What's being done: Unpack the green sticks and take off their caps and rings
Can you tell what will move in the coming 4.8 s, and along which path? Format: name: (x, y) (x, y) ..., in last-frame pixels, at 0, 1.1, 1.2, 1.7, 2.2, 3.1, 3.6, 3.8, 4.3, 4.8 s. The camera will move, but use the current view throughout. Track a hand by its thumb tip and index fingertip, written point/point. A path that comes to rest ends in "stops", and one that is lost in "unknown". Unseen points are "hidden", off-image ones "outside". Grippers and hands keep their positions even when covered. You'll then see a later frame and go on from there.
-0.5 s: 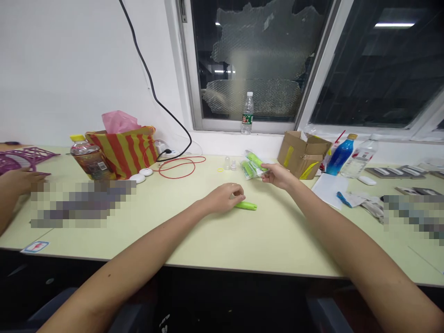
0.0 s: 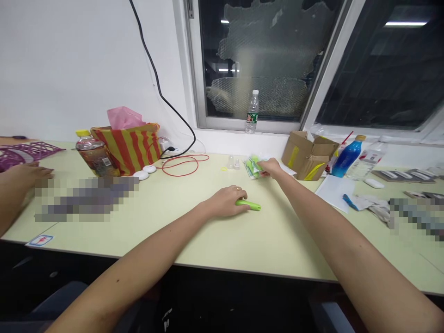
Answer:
green plastic stick: (243, 203) (244, 205) (243, 204) (240, 203) (236, 202) (254, 188) (254, 191) (252, 190) (253, 189) (256, 191)
long clear plastic wrapper: (287, 168) (282, 163) (284, 165) (295, 201) (305, 207) stops
small yellow ring: (224, 170) (224, 170) (224, 170) (224, 170) (224, 169) (244, 179) (244, 182) (244, 180) (245, 179) (250, 179)
left hand: (250, 208)/(247, 202) (244, 199)/(242, 199) (241, 193)/(239, 195) (220, 175)/(222, 174) (224, 173)/(224, 172) (245, 177)/(244, 178) (244, 179)/(244, 181) (244, 179)/(244, 182) (245, 178)/(244, 181) (245, 175)/(242, 180)
right hand: (256, 164)/(261, 165) (282, 170)/(292, 168) (287, 172)/(297, 168) (310, 212)/(306, 199) (237, 206)/(238, 195) (251, 191)/(251, 171) (250, 193)/(248, 173) (250, 193)/(246, 175) (250, 190)/(247, 176) (248, 186)/(246, 182)

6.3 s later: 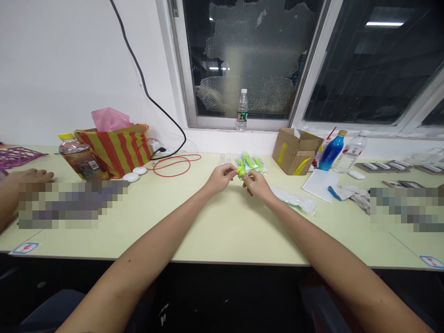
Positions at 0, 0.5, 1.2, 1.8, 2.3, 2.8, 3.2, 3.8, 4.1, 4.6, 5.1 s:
small yellow ring: (240, 170) (242, 165) (245, 163) (245, 165) (244, 163) (244, 166) (243, 165) (244, 167) (249, 162) (246, 169) (244, 169)
left hand: (240, 171)/(238, 175) (240, 171)/(237, 174) (235, 175)/(239, 169) (233, 178)/(240, 169) (234, 177)/(240, 169) (238, 176)/(239, 171) (236, 172)/(238, 170) (236, 168)/(238, 172) (236, 166)/(234, 168) (246, 169)/(247, 169) (247, 173)/(247, 165)
right hand: (239, 175)/(246, 179) (244, 167)/(244, 176) (245, 170)/(244, 174) (240, 175)/(248, 175) (248, 173)/(246, 175) (237, 177)/(249, 176) (244, 171)/(244, 177) (242, 177)/(245, 175) (250, 168)/(244, 173) (249, 171)/(244, 179) (247, 168)/(245, 179)

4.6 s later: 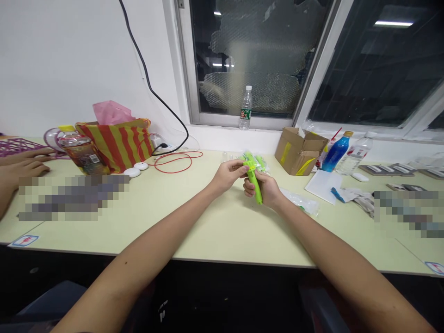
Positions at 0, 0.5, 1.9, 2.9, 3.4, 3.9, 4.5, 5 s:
small yellow ring: (250, 167) (248, 168) (251, 170) (257, 172) (251, 172) (254, 170) (243, 174) (247, 176)
small white insert: hidden hidden (231, 160) (231, 160) (231, 160) (231, 160) (232, 158) (234, 175)
left hand: (250, 168)/(251, 168) (251, 172)/(251, 164) (251, 175)/(255, 171) (251, 179)/(255, 170) (251, 175)/(253, 173) (236, 172)/(237, 171) (230, 161)/(237, 157) (232, 164)/(228, 172)
right hand: (253, 170)/(248, 177) (251, 166)/(248, 178) (255, 169)/(250, 176) (255, 174)/(250, 180) (255, 167)/(249, 178) (257, 165)/(253, 174) (245, 176)/(245, 181) (247, 176)/(249, 181)

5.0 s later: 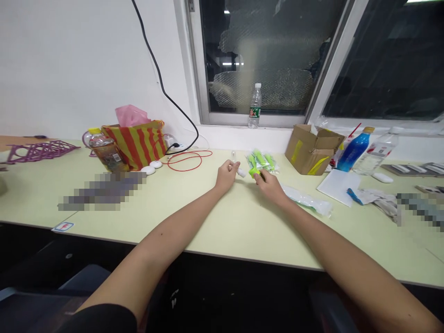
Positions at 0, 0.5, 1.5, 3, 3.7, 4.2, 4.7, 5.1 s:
clear plastic cap: (233, 155) (233, 155) (233, 155) (229, 168) (235, 169) (240, 170) (240, 174) (242, 179)
small white insert: (241, 172) (244, 172) (246, 172) (253, 161) (241, 172) (245, 172) (245, 176) (246, 180)
left hand: (239, 162)/(236, 169) (243, 162)/(239, 168) (244, 168)/(243, 160) (226, 160)/(224, 163) (238, 165)/(233, 166) (243, 172)/(240, 164) (238, 164)/(234, 179) (244, 182)/(243, 177)
right hand: (254, 174)/(256, 179) (250, 179)/(252, 178) (250, 178)/(253, 179) (256, 171)/(257, 170) (247, 180)/(246, 174) (248, 179)/(249, 171) (247, 182)/(249, 175) (249, 184)/(251, 179)

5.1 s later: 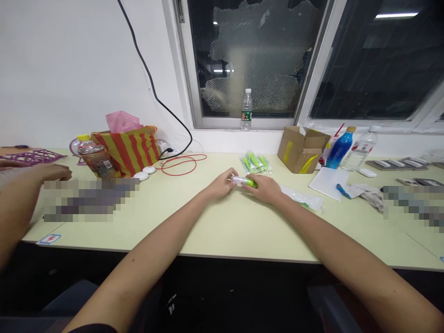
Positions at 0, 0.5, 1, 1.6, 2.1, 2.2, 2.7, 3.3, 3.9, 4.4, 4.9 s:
green plastic stick: (255, 185) (255, 187) (254, 186) (254, 183) (251, 183) (251, 183) (254, 185) (254, 187) (251, 183) (259, 194) (252, 184)
left hand: (239, 183)/(238, 179) (239, 177)/(234, 184) (237, 174)/(232, 182) (236, 180)/(234, 176) (234, 170)/(232, 179) (235, 171)/(230, 181) (241, 179)/(237, 180) (242, 184)/(238, 184) (236, 170)/(229, 179) (240, 172)/(236, 182) (235, 169)/(228, 180)
right hand: (244, 186)/(247, 181) (242, 188)/(245, 181) (244, 187)/(246, 181) (249, 185)/(246, 178) (246, 185)/(244, 180) (245, 186)/(243, 180) (248, 187)/(247, 188) (249, 190)/(253, 194) (243, 186)/(240, 178) (249, 185)/(248, 194) (243, 186)/(241, 183)

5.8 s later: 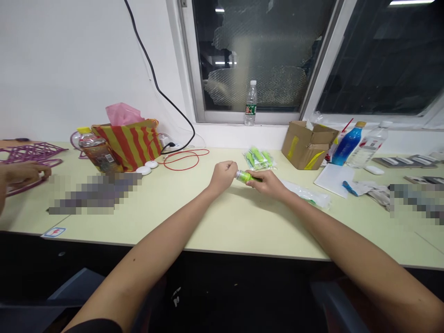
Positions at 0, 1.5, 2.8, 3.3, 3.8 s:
green plastic stick: (255, 180) (239, 180) (240, 168) (237, 165) (237, 162)
long clear plastic wrapper: (306, 194) (296, 189) (281, 179) stops
small yellow ring: (247, 177) (231, 167) (229, 162) (226, 159) (226, 158)
clear plastic cap: (237, 173) (225, 157) (218, 156) (214, 154) (214, 153)
small white insert: (239, 174) (226, 159) (220, 157) (217, 155) (216, 154)
left hand: (235, 165)/(229, 174) (232, 158)/(230, 162) (225, 155)/(222, 157) (222, 153)/(218, 154) (222, 153)/(217, 154)
right hand: (247, 183)/(242, 177) (267, 190)/(274, 179) (263, 183)/(263, 173) (260, 181)/(262, 169) (261, 180)/(263, 169)

